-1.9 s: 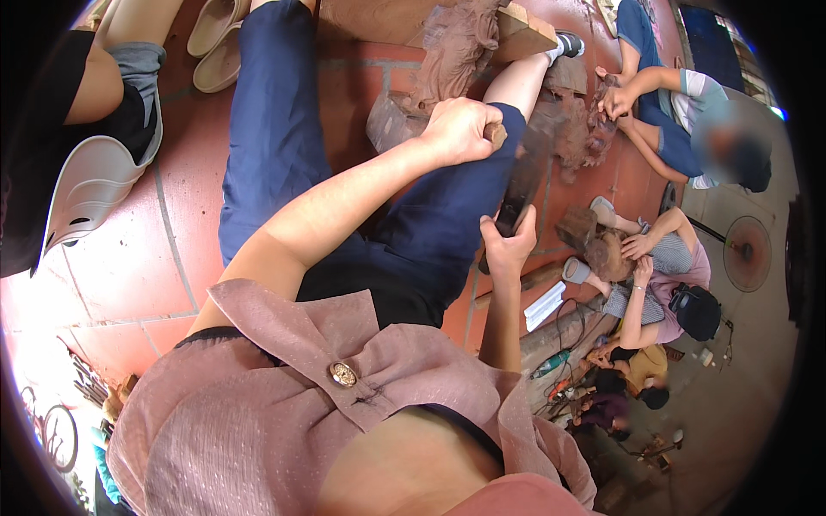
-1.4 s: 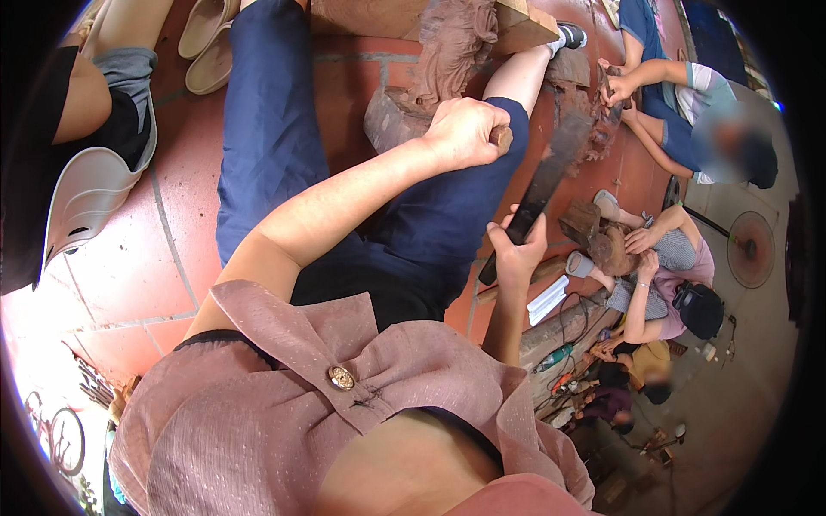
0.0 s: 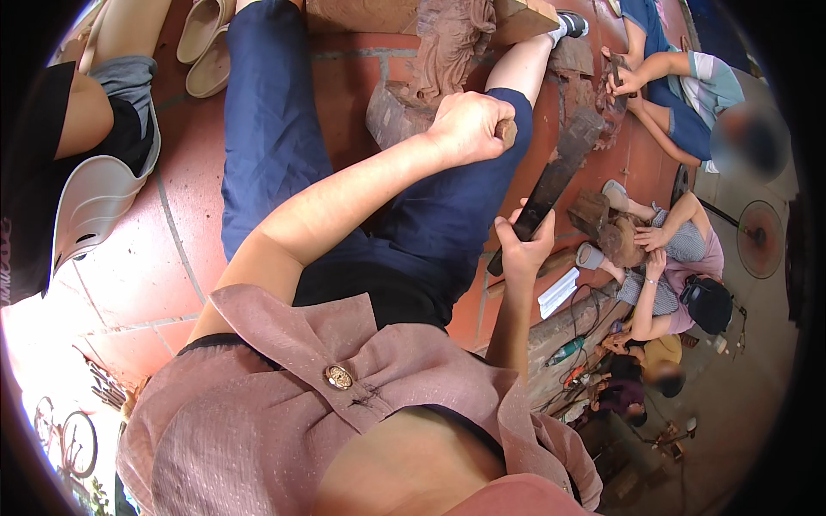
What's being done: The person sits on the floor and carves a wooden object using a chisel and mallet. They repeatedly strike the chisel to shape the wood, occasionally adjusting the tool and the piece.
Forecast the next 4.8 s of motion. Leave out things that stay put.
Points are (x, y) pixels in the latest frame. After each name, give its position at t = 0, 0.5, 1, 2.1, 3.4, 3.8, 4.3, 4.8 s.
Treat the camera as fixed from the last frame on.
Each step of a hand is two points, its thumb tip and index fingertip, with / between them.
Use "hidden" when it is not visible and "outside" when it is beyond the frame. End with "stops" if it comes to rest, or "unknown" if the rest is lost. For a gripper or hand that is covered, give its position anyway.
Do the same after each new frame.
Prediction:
dark wooden bar mallet: (549, 190) (520, 167) (562, 183) (539, 181) (548, 182) (552, 178) (522, 164) (542, 173)
wooden-handled chisel: (498, 128) (494, 111) stops
left hand: (510, 131)/(490, 131) (500, 119)/(494, 118) (512, 115)/(491, 117) (502, 128)/(494, 124) (510, 125)/(495, 120) (505, 121)/(484, 119) (510, 115)/(487, 115) (507, 125)/(491, 123)
right hand: (500, 218)/(522, 210) (502, 209)/(523, 187) (503, 209)/(533, 187) (494, 215)/(521, 186) (498, 207)/(520, 192) (500, 208)/(524, 196) (503, 204)/(525, 184) (504, 200)/(527, 184)

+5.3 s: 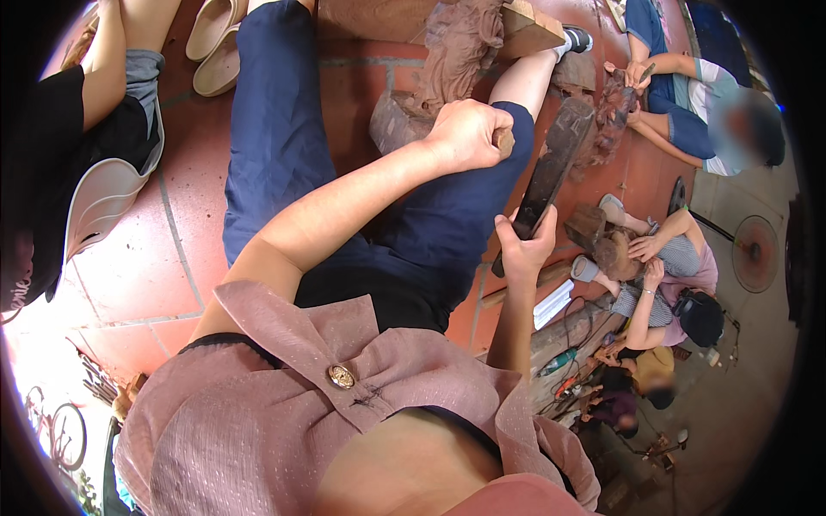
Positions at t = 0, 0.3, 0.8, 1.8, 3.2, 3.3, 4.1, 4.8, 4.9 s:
dark wooden bar mallet: (545, 183) (567, 195) (543, 192) (549, 192) (506, 192) (506, 198) (484, 207) stops
wooden-handled chisel: (496, 137) (495, 131) (493, 127) (494, 129) (489, 144) (491, 151) (473, 176) (368, 102) (369, 103)
left hand: (510, 143)/(486, 140) (510, 137)/(488, 135) (506, 134)/(484, 130) (508, 137)/(486, 135) (490, 142)/(488, 143) (493, 150)/(488, 150) (491, 191)/(486, 183) (321, 57)/(355, 78) (328, 61)/(358, 80)
right hand: (501, 217)/(523, 204) (505, 217)/(530, 202) (498, 216)/(524, 194) (502, 222)/(527, 208) (479, 227)/(497, 203) (477, 228)/(493, 206) (465, 217)/(468, 200) stops

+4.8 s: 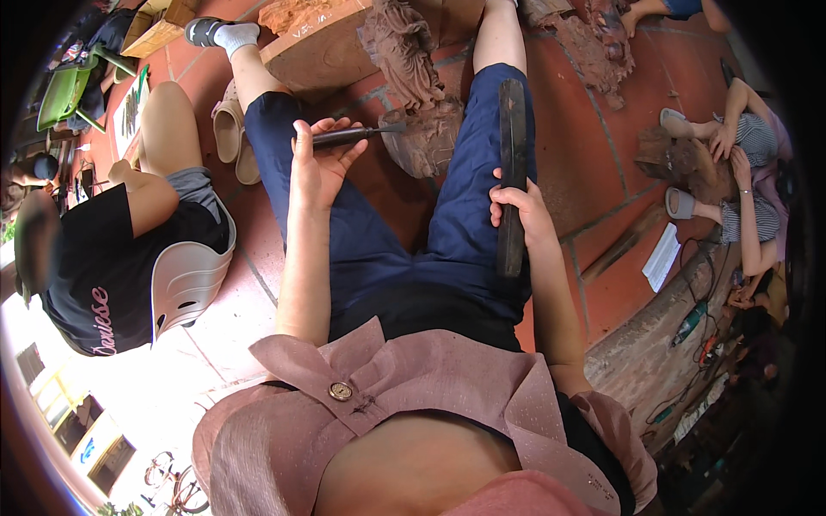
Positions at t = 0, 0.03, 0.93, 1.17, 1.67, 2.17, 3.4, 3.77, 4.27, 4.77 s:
wooden-handled chisel: (351, 134) (352, 135) (331, 114) (342, 122) (353, 129) (384, 152) (427, 75) (431, 55) (444, 70) (431, 57)
left hand: (293, 122)/(332, 122) (300, 122)/(335, 122) (347, 116)/(332, 101) (353, 127)/(341, 109) (367, 136)/(359, 120) (397, 148)/(396, 138) (434, 87)/(437, 72) (447, 73)/(446, 56) (456, 83)/(459, 71) (448, 66)/(443, 45)

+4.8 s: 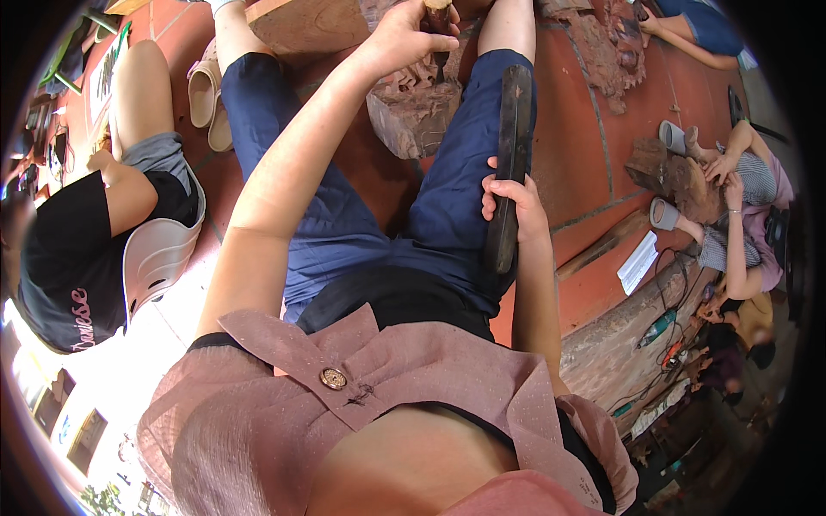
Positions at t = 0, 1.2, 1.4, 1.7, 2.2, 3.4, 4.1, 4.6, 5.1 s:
dark wooden bar mallet: (510, 166) (545, 49) (503, 29) (505, 40) (516, 161) (515, 153) (516, 152) (502, 104) (507, 51)
wooden-handled chisel: (439, 35) (443, 42) (444, 38) (444, 33) (401, 18) (348, 61) (399, 42) (408, 35) (418, 36)
left hand: (455, 47)/(455, 24) (457, 43)/(460, 20) (457, 48)/(460, 23) (459, 47)/(457, 29) outside (351, 54)/(339, 39) (413, 46)/(405, 11) (423, 48)/(429, 10) (429, 52)/(428, 18)
right hand: (495, 181)/(491, 161) (522, 78)/(531, 25) (544, 91)/(536, 21) (547, 101)/(541, 39) (493, 164)/(502, 142) (497, 156)/(503, 136) (499, 155)/(506, 135) (475, 136)/(497, 95) (505, 103)/(524, 40)

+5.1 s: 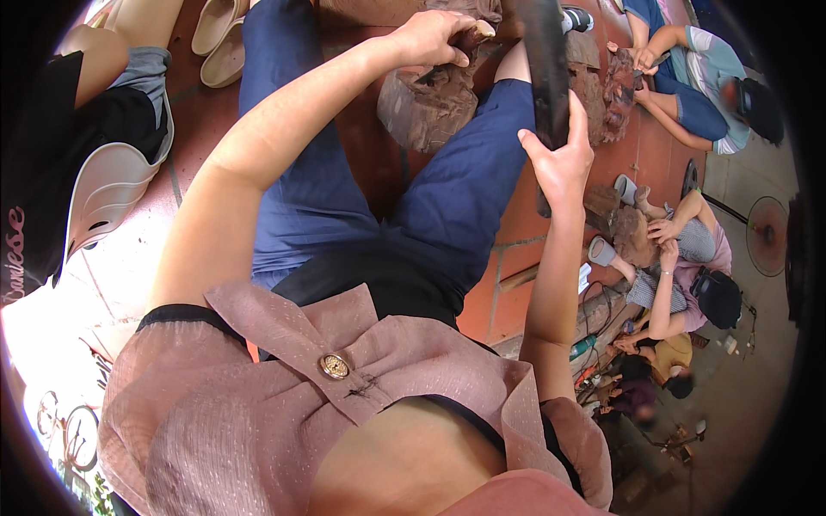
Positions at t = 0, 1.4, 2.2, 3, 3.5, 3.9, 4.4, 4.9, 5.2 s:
dark wooden bar mallet: (550, 90) (508, 181) stops
wooden-handled chisel: (462, 43) (440, 31) (429, 35) (363, 67) (383, 97) (385, 114) (389, 122) (346, 54) (359, 11)
left hand: (465, 60)/(478, 31) (447, 45)/(457, 10) (429, 39)/outside (369, 54)/(367, 56) (402, 99)/(387, 88) (406, 114)/(403, 107) (415, 122)/(410, 112) (381, 50)/(373, 34) (390, 21)/(381, 17)
right hand: (530, 130)/(567, 87) (493, 183)/(498, 166) stops

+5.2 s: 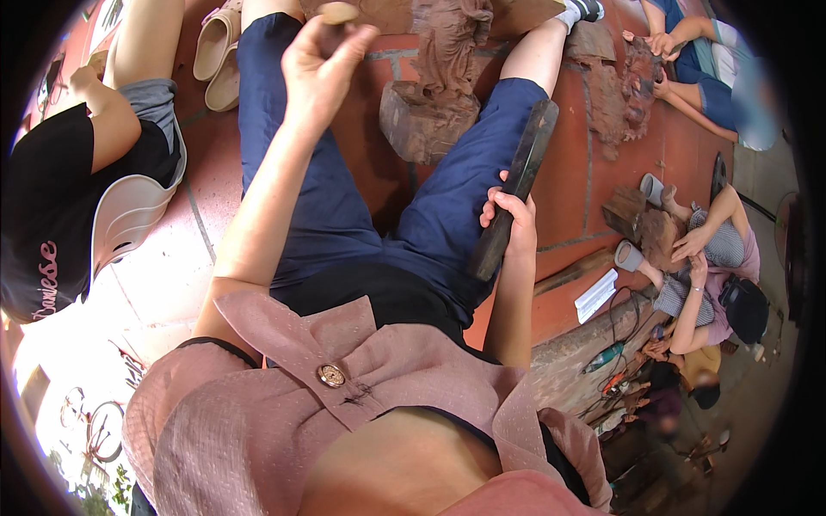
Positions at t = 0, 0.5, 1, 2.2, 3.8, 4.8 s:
dark wooden bar mallet: (515, 188) (520, 194) (547, 197) (555, 175) (552, 180) (558, 182)
wooden-handled chisel: (333, 31) (511, 158) (505, 124) (508, 103) (501, 111) (498, 104)
left hand: (365, 36)/(357, 33) (524, 165)/(499, 152) (512, 134)/(511, 129) (506, 108)/(515, 97) (504, 119)/(508, 110) (502, 111)/(503, 102)
right hand: (499, 193)/(504, 173) (507, 200)/(506, 181) (519, 215)/(532, 186) (516, 195)/(535, 183) stops

